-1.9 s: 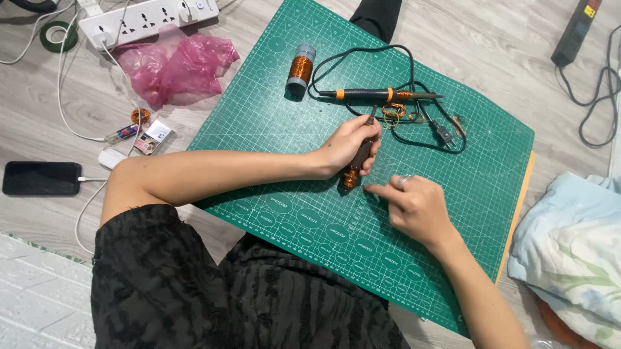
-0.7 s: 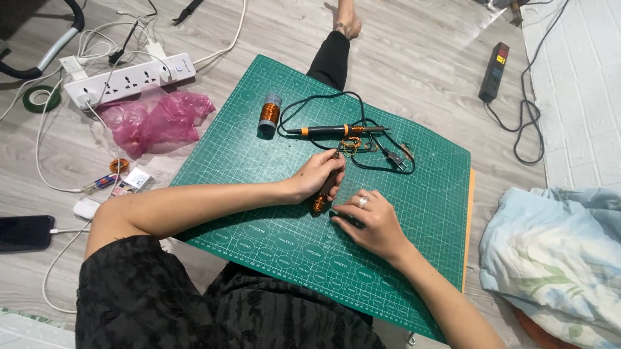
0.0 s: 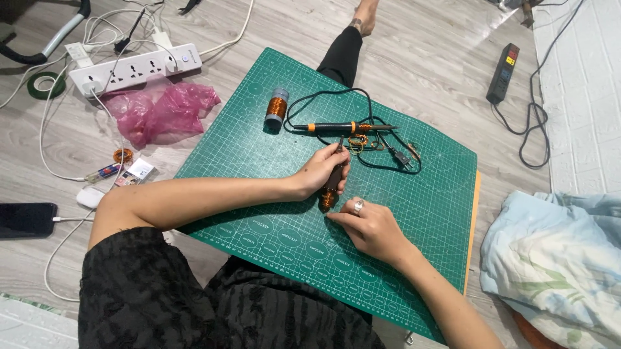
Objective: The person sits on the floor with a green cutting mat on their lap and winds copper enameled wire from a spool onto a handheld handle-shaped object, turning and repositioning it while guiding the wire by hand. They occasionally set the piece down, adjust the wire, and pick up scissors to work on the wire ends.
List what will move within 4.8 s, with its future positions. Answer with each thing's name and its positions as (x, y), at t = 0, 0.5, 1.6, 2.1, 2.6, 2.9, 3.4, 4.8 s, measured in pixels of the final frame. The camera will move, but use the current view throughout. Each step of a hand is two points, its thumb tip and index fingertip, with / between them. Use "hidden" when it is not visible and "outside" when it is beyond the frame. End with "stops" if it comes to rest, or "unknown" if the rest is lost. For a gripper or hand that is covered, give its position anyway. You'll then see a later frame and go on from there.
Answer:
dark motor armature wound with copper wire: (333, 181) (333, 181) (335, 183) (337, 183) (336, 180) (335, 179) (329, 171) (331, 169)
left hand: (344, 151)/(348, 160) (343, 151)/(348, 159) (346, 152)/(350, 161) (349, 154)/(352, 163) (347, 153)/(351, 160) (344, 149)/(348, 158) (336, 142)/(340, 150) (330, 138)/(335, 147)
right hand: (339, 214)/(334, 218) (348, 213)/(335, 216) (336, 220)/(329, 221) (341, 223)/(332, 223) (338, 222)/(331, 222) (345, 219)/(328, 219) (359, 213)/(341, 208) (363, 224)/(344, 186)

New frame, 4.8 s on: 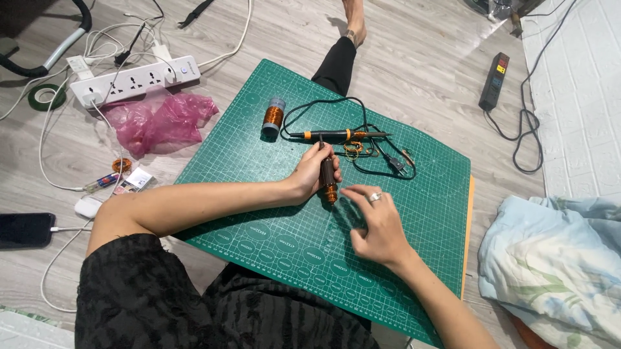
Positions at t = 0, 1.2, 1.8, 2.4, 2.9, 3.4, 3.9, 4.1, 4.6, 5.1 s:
dark motor armature wound with copper wire: (327, 174) (327, 174) (328, 175) (327, 179) (329, 184) (329, 185) (330, 185) (329, 185) (326, 180) (327, 192)
left hand: (325, 144)/(330, 153) (325, 144)/(330, 153) (326, 146)/(331, 154) (334, 148)/(337, 158) (338, 155)/(342, 166) (341, 156)/(343, 167) (341, 157)/(344, 169) (339, 156)/(342, 167) (337, 152)/(341, 163) (347, 171)/(347, 183)
right hand: (359, 226)/(340, 189) (353, 222)/(343, 220) (343, 214)/(338, 210) (375, 195)/(360, 190) (380, 192)/(366, 185) (345, 204)/(344, 196) (354, 203)/(343, 201) (342, 217)/(327, 220) (377, 199)/(354, 198) (378, 198)/(358, 192)

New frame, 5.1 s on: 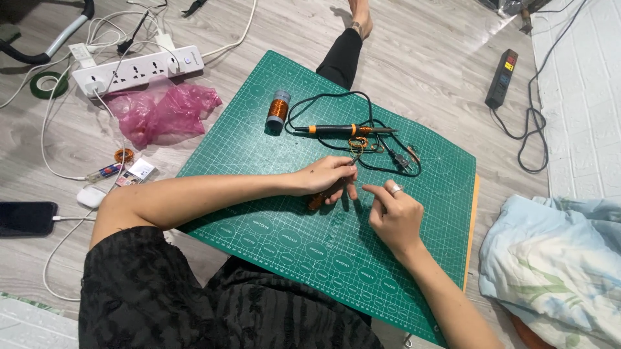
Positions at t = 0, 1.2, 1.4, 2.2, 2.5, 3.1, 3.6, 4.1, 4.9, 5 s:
dark motor armature wound with copper wire: (331, 187) (333, 184) (334, 184) (332, 175) (333, 178) (330, 173) (332, 181) stops
left hand: (352, 166)/(352, 178) (350, 157)/(351, 169) (348, 156)/(350, 169) (340, 145)/(344, 155) (344, 149)/(347, 160) (338, 143)/(344, 154) (347, 153)/(349, 164) stops
right hand: (383, 194)/(363, 189) (347, 204)/(342, 201) (349, 205)/(345, 201) (360, 206)/(343, 204) (371, 199)/(357, 198) (364, 206)/(356, 213) (384, 195)/(371, 195) (392, 194)/(376, 188) (364, 201)/(351, 195) (362, 211)/(343, 200)

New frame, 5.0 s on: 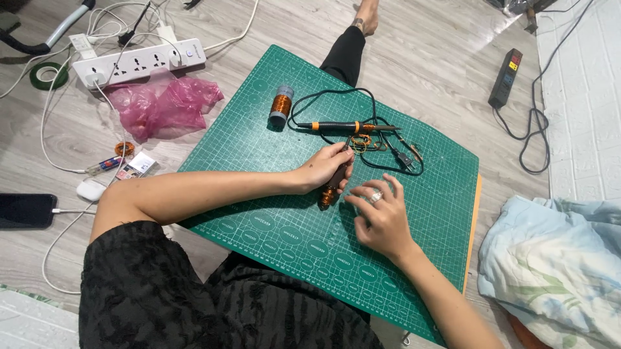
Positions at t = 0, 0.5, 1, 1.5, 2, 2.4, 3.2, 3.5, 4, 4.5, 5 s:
left hand: (349, 148)/(352, 162) (350, 150)/(351, 162) (345, 146)/(349, 155) (339, 139)/(345, 148) (348, 147)/(351, 158) (349, 148)/(352, 159) (351, 152)/(353, 164) (353, 159)/(356, 170) (355, 165)/(355, 175) stops
right hand: (364, 209)/(345, 198) (354, 200)/(345, 193) (345, 210)/(331, 208) (357, 208)/(341, 208) (391, 192)/(371, 185) (385, 193)/(369, 188) (379, 190)/(371, 166) (379, 185)/(390, 155) (375, 187)/(380, 159) stops

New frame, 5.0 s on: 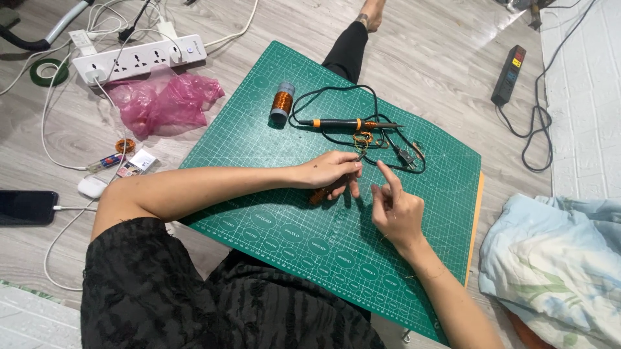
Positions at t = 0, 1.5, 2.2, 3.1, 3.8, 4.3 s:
dark motor armature wound with copper wire: (334, 182) (336, 173) (336, 168) stops
left hand: (356, 164)/(356, 175) (345, 142)/(348, 151) (341, 137)/(345, 146) (335, 134)/(341, 143) stops
right hand: (378, 185)/(380, 160) (340, 215)/(331, 208) (343, 212)/(330, 204) (339, 215)/(332, 216) (334, 217)/(327, 219) (333, 218)/(328, 219)

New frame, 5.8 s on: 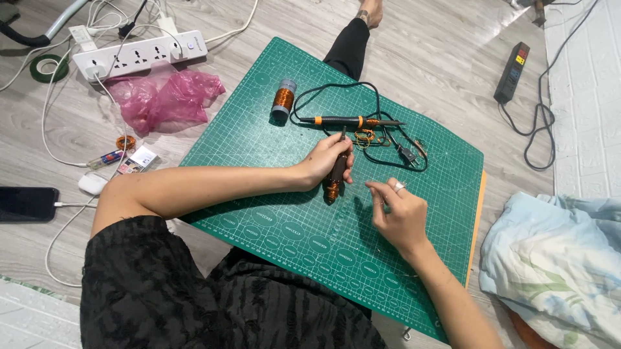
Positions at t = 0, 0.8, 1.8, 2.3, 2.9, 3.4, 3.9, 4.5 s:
right hand: (374, 185)/(367, 186) (387, 184)/(383, 184) (352, 194)/(351, 189) (352, 207)/(332, 197) (357, 210)/(335, 207) (372, 210)/(355, 212) (372, 210)/(347, 209) (369, 265)/(351, 236)

